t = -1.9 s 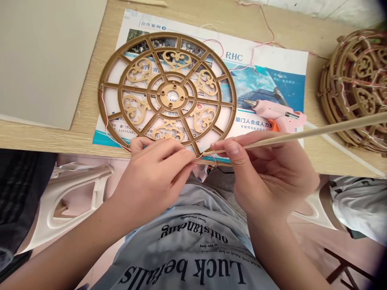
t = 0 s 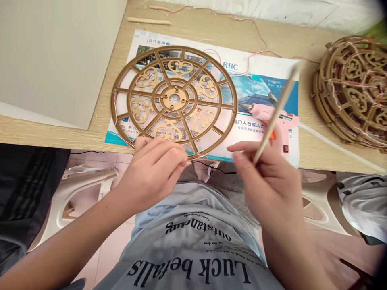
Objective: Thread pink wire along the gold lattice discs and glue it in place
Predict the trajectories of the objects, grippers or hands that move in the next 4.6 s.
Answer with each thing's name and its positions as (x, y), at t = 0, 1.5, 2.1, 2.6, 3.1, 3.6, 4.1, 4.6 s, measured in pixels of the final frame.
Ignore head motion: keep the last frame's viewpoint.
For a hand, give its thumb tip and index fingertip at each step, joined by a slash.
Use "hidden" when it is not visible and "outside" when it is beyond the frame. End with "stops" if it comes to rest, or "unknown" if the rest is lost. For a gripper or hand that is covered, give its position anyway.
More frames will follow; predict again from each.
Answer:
gold lattice disc: (175, 99) (165, 108) (167, 115) stops
long wooden stick: (275, 115) (207, 128) (224, 136) (207, 176) (214, 161) (223, 138) (203, 129) (207, 149)
pink and white wire: (131, 143) (132, 153) (131, 160) stops
left hand: (180, 159)/(181, 167) (187, 163)/(189, 165) (190, 172)/(183, 177) (190, 171)/(185, 175) (188, 171)/(180, 177) (190, 167)/(183, 180) (190, 170)/(182, 180) (190, 169)/(182, 183)
right hand: (232, 156)/(228, 151) (194, 160)/(199, 165) (190, 171)/(199, 179) (199, 170)/(189, 170) (196, 168)/(193, 170) (199, 165)/(197, 164) (196, 165)/(202, 164) (201, 167)/(194, 168)

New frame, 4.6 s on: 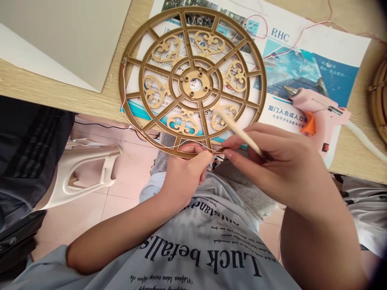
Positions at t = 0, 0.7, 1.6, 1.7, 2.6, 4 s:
long wooden stick: (241, 134) (208, 146) (320, 149) hidden (294, 178) (307, 151)
left hand: (212, 155)/(201, 168) (211, 156)/(203, 167) (212, 154)/(201, 167) (212, 154)/(200, 167) (212, 146)/(205, 166) (214, 147)/(206, 167)
right hand: (228, 153)/(220, 153) (222, 153)/(219, 163) (374, 106)/(281, 139) (312, 120)/(263, 152) (249, 163)/(237, 170) (249, 152)/(243, 163)

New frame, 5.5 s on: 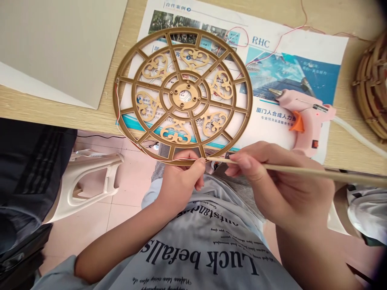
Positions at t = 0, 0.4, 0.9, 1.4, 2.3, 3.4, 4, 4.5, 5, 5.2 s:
gold lattice disc: (185, 96) (186, 96) (185, 94) (185, 94) (184, 102) (172, 97) (162, 116) (165, 114) (191, 105) (202, 102)
long wooden stick: (293, 170) (300, 170) (348, 116) (276, 50) (270, 47) (270, 47) (270, 47) (280, 4) (266, 19) (266, 19)
pink and white wire: (137, 143) (138, 142) (137, 142) (135, 140) (140, 150) (111, 144) (77, 165) (89, 156) (117, 135) (126, 128)
left hand: (205, 158)/(197, 171) (205, 159)/(197, 170) (202, 157)/(199, 168) (208, 166)/(204, 172) (200, 167)/(202, 166) (170, 170)/(173, 169) (146, 200)/(150, 194) (147, 196)/(152, 188) unknown
right hand: (235, 162)/(234, 169) (272, 164)/(252, 169) (345, 114)/(318, 108) (287, 38)/(278, 38) (206, 161)/(205, 174) (257, 148)/(243, 162) (262, 99)/(255, 116) (259, 40)/(260, 27) (301, 112)/(276, 129) (291, 138)/(260, 155)

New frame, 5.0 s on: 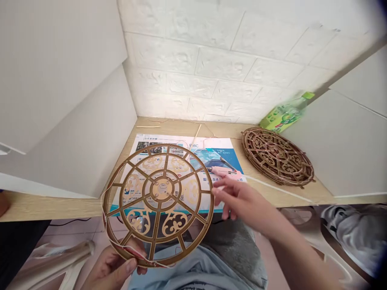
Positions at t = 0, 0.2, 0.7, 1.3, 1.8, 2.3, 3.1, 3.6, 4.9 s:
gold lattice disc: (164, 184) (170, 181) (168, 175) (163, 173) (162, 173) (160, 176) stops
pink and white wire: (114, 215) (122, 208) (120, 213) (112, 217) (115, 213) (124, 214) (127, 222) (129, 222) (130, 224)
right hand: (210, 185)/(212, 191) (209, 199)/(210, 210) (199, 210)/(196, 209) (173, 230)/(170, 226) (175, 224)/(174, 223) (165, 263)/(160, 242) (187, 243)/(188, 260) (186, 236)/(199, 254) (176, 242)/(173, 240)

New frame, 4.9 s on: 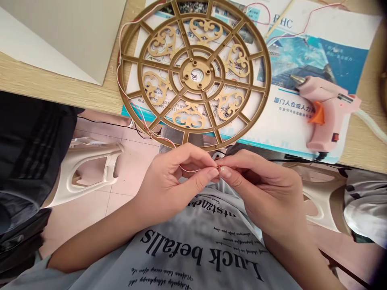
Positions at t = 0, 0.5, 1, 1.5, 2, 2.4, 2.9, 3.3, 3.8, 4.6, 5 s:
gold lattice disc: (197, 75) (197, 75) (197, 75) (197, 75) (197, 75) (197, 75) (197, 71) (207, 67) (210, 69) stops
pink hot glue gun: (330, 103) (330, 103) (330, 103) (330, 103) (330, 103) (330, 103) (354, 111) (356, 127) (289, 138) (292, 138) (294, 137)
pink and white wire: (149, 131) (150, 130) (150, 132) (152, 131) (152, 127) (150, 125) (147, 125) (150, 117) (152, 115) stops
left hand: (217, 171)/(216, 171) (212, 165)/(213, 169) (189, 163)/(191, 158) (201, 163)/(205, 170) (208, 172)/(209, 161) (194, 154)/(195, 156) (193, 142)/(195, 150) (193, 139)/(195, 152) (191, 137)/(193, 148) stops
right hand: (217, 169)/(214, 166) (220, 169)/(220, 164) (230, 147)/(228, 154) (223, 159)/(222, 163) (212, 176)/(208, 177) (352, 114)/(344, 131) (364, 120)/(333, 127) (342, 157)/(305, 158) (279, 146)/(297, 182) (283, 149)/(292, 182) (284, 149)/(293, 181)

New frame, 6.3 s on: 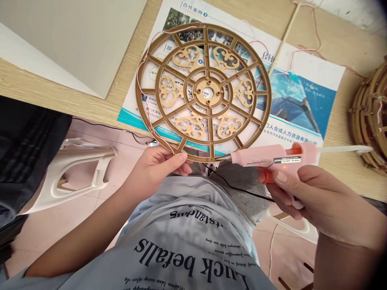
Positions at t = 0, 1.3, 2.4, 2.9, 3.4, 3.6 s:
pink hot glue gun: (282, 160) (285, 160) hidden (341, 145) (320, 141) (320, 141)
left hand: (189, 153)/(190, 165) (189, 153)/(190, 165) (187, 153)/(188, 166) (186, 154)/(187, 166) (174, 167)/(179, 174) (183, 172)/(187, 182)
right hand: (271, 174)/(276, 201) (274, 176)/(287, 205) unknown

